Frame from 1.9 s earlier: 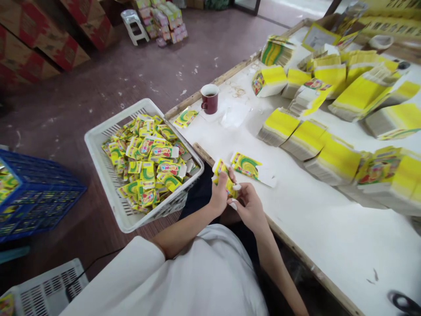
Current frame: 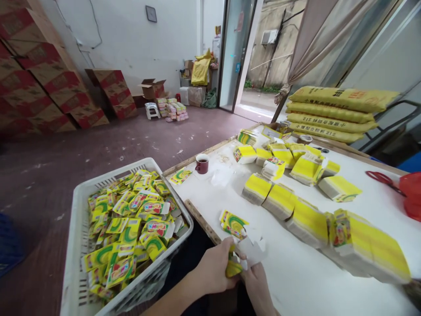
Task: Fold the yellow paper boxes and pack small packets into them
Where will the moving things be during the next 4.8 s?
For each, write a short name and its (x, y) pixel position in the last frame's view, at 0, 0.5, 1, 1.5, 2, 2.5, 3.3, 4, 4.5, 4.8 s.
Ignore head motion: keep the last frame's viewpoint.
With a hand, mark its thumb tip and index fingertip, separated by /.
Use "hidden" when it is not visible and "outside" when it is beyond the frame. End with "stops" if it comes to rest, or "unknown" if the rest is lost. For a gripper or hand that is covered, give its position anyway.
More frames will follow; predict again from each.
yellow paper box: (236, 262) (233, 250) (230, 251) (183, 256) (129, 261) stops
yellow paper box: (236, 225) (236, 225) (236, 225) (236, 225) (238, 225) (239, 227) (217, 239) (227, 236) (230, 239) (226, 243)
left hand: (236, 280)/(236, 245) (227, 264)/(229, 240) (228, 271)/(228, 242) (208, 249)/(214, 252) (236, 261)/(233, 266) (230, 252)/(231, 242) (211, 243)/(220, 241) (218, 230)/(222, 244) (228, 239)/(233, 249) (218, 237)/(217, 223)
right hand: (240, 253)/(238, 235) (243, 255)/(238, 237) (237, 259)/(231, 246) (250, 242)/(253, 235) (245, 238)/(248, 232) (241, 243)/(248, 240) (216, 269)/(225, 256) (233, 252)/(238, 253) (240, 248)/(247, 249) (249, 255)/(245, 254)

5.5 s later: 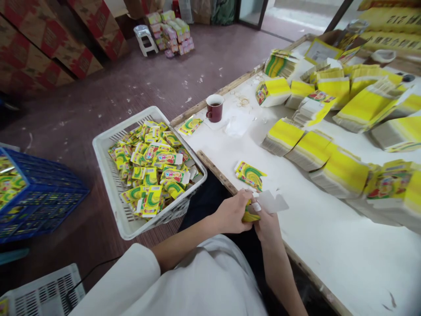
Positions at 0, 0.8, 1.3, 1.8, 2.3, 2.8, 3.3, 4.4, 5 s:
yellow paper box: (253, 209) (245, 201) (242, 197) (203, 175) (174, 180) stops
yellow paper box: (251, 175) (251, 175) (251, 175) (251, 175) (251, 175) (253, 173) (236, 187) (250, 206) (240, 198)
left hand: (253, 223)/(255, 197) (244, 212)/(243, 191) (244, 211)/(240, 187) (207, 184)/(196, 169) (209, 182)/(207, 176) (228, 191)/(226, 175) (232, 185)/(232, 176) (243, 217)/(252, 198) (235, 210)/(239, 193)
right hand: (251, 197)/(252, 190) (252, 206)/(248, 190) (245, 207)/(243, 197) (239, 200)/(245, 184) (260, 185)/(263, 181) (252, 187)/(261, 186) (238, 199)/(245, 193) (253, 199)/(246, 186) (246, 207)/(240, 193)

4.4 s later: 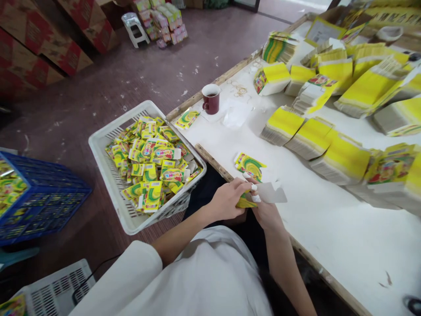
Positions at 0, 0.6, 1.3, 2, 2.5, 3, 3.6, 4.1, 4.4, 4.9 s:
yellow paper box: (250, 197) (241, 190) (173, 153) stops
yellow paper box: (251, 166) (251, 166) (251, 166) (250, 166) (252, 167) (232, 182) (236, 191) (248, 199) (244, 194) (238, 195)
left hand: (244, 208)/(252, 189) (235, 202)/(239, 184) unknown
right hand: (252, 189)/(246, 177) (246, 198)/(240, 185) (262, 182)/(265, 174) (256, 178)/(260, 173) (253, 181)/(261, 179) (233, 195)/(241, 188) (249, 194)/(245, 192) (250, 189)/(241, 177) (246, 199)/(244, 182) (245, 203)/(237, 196)

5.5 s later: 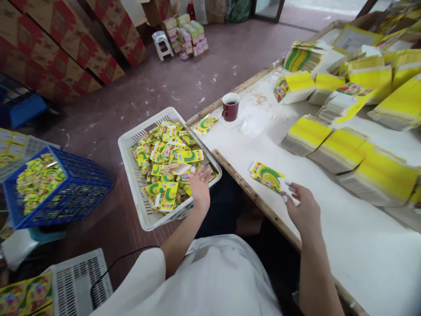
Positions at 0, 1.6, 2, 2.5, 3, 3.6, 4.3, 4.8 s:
yellow paper box: (268, 176) (251, 186) (258, 195) (260, 200) (254, 200) (264, 223) (248, 229) (168, 177)
left hand: (193, 174)/(202, 171) (242, 181)/(249, 181) (250, 194)/(252, 174) (264, 216)/(257, 186) (257, 212)/(255, 186) (265, 241)/(260, 208) (251, 246)/(249, 216) (184, 187)/(168, 175)
right hand: (283, 192)/(288, 184) (251, 202)/(259, 196) (280, 203)/(271, 205) (269, 195)/(267, 180) (261, 206)/(252, 193) (274, 232)/(265, 223) (249, 239)/(256, 214) (271, 185)/(274, 183)

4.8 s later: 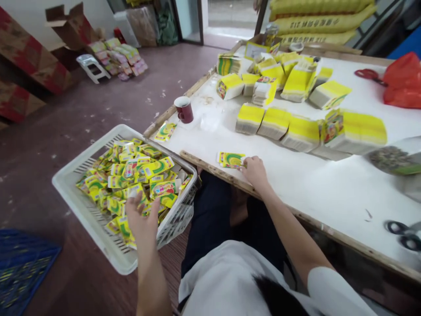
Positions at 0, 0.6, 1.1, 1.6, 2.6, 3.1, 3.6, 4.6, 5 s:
yellow paper box: (232, 160) (237, 152) (187, 193) (204, 189) (208, 202) (204, 204) (204, 203) hidden hidden
left hand: (158, 198)/(135, 194) (201, 199)/(193, 188) (168, 191)/(188, 189) (176, 197)/(179, 180) (216, 217)/(205, 189) (209, 218)/(201, 196) (211, 216)/(203, 195) (137, 183)/(123, 176) (125, 169)/(113, 165)
right hand: (240, 166)/(241, 164) (244, 164)/(246, 159) (199, 214)/(200, 197) (225, 185)/(216, 188) (210, 206)/(202, 189) (216, 209)/(205, 205) (207, 208)/(202, 194) (165, 174)/(154, 166) (155, 170)/(143, 165)

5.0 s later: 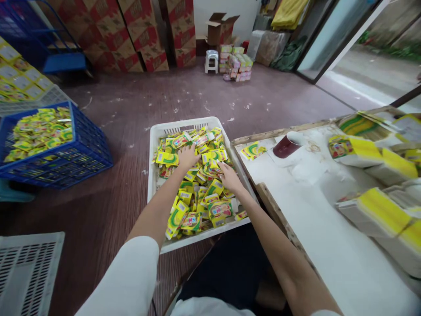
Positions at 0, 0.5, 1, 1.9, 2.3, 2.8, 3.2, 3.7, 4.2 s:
left hand: (200, 155)/(195, 145) (188, 167)/(182, 157) (192, 158)/(185, 147) (196, 168)/(198, 162) (166, 180)/(162, 173) (225, 164)/(226, 155) (223, 150)/(219, 148) (233, 156)/(228, 142) unknown
right hand: (222, 175)/(216, 162) (224, 195)/(218, 184) (237, 205)/(233, 196) (246, 210)/(243, 204) (249, 210)/(260, 202) stops

